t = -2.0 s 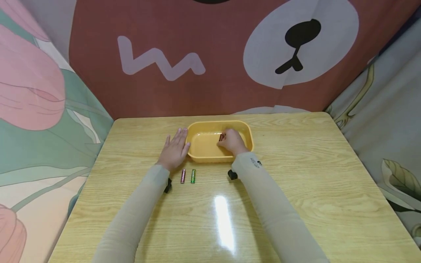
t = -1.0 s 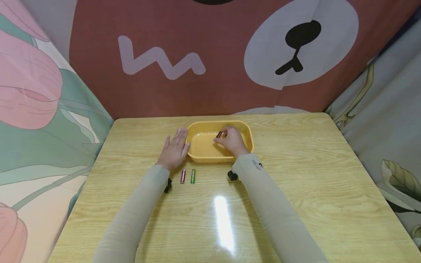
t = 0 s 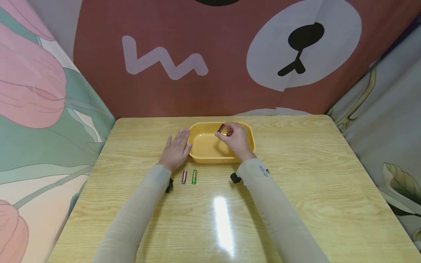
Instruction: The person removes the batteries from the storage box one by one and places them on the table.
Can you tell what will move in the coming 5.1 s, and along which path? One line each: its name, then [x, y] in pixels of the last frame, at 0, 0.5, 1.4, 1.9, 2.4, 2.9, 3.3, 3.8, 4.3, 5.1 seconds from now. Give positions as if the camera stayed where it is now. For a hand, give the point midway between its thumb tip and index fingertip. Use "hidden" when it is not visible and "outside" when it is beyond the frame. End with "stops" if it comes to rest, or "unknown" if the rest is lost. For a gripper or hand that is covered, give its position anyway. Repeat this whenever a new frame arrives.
dark red battery: [221, 129] [220, 132] [217, 145] [212, 157] [210, 166] [207, 171] [207, 174] [206, 175] stops
right hand: [220, 129] [220, 133] [217, 147] [213, 159] [210, 168] [208, 173] [208, 175] [206, 177] stops

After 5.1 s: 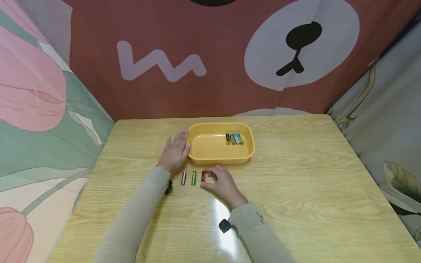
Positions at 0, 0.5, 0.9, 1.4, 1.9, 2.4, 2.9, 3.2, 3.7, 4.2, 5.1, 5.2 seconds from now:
right hand: [203, 178] [204, 178] [205, 176] [211, 172] [215, 171] [227, 150] [233, 131] [230, 131] [227, 135] [227, 137] [228, 140] [228, 141]

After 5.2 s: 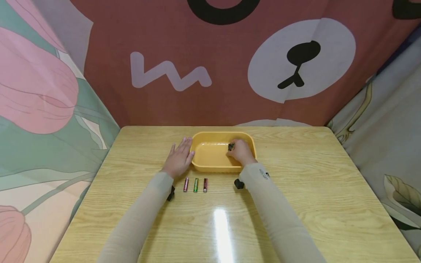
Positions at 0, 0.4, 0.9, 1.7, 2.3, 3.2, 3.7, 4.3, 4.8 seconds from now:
black and gold battery: [230, 148] [227, 149] [225, 148] [223, 145] [223, 139] [222, 144] [221, 150] [220, 161] [218, 170]
right hand: [230, 148] [227, 150] [225, 150] [223, 146] [223, 141] [222, 145] [222, 152] [222, 163] [219, 171]

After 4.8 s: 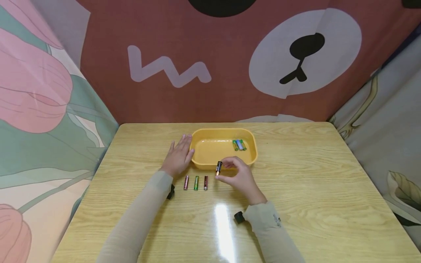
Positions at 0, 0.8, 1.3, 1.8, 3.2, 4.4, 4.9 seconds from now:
black and gold battery: [218, 169] [216, 177] [215, 180] [215, 182] stops
right hand: [220, 170] [217, 180] [216, 183] [216, 185] [214, 185] [216, 180] [217, 179]

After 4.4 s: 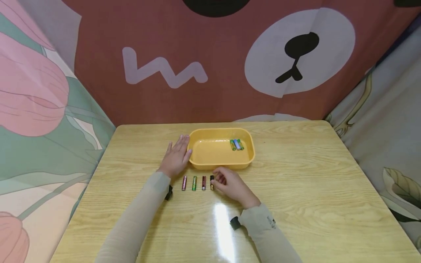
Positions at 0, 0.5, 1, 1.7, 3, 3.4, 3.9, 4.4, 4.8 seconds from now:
right hand: [214, 179] [214, 178] [220, 170] [230, 146] [233, 140] [233, 143] [234, 144] [234, 146] [233, 149]

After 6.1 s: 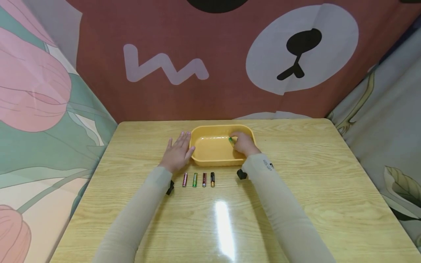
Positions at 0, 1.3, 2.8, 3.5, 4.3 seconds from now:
green and yellow battery: [232, 141] [229, 138] [225, 135] [225, 140] [227, 155]
right hand: [235, 141] [230, 140] [227, 136] [227, 141] [229, 156]

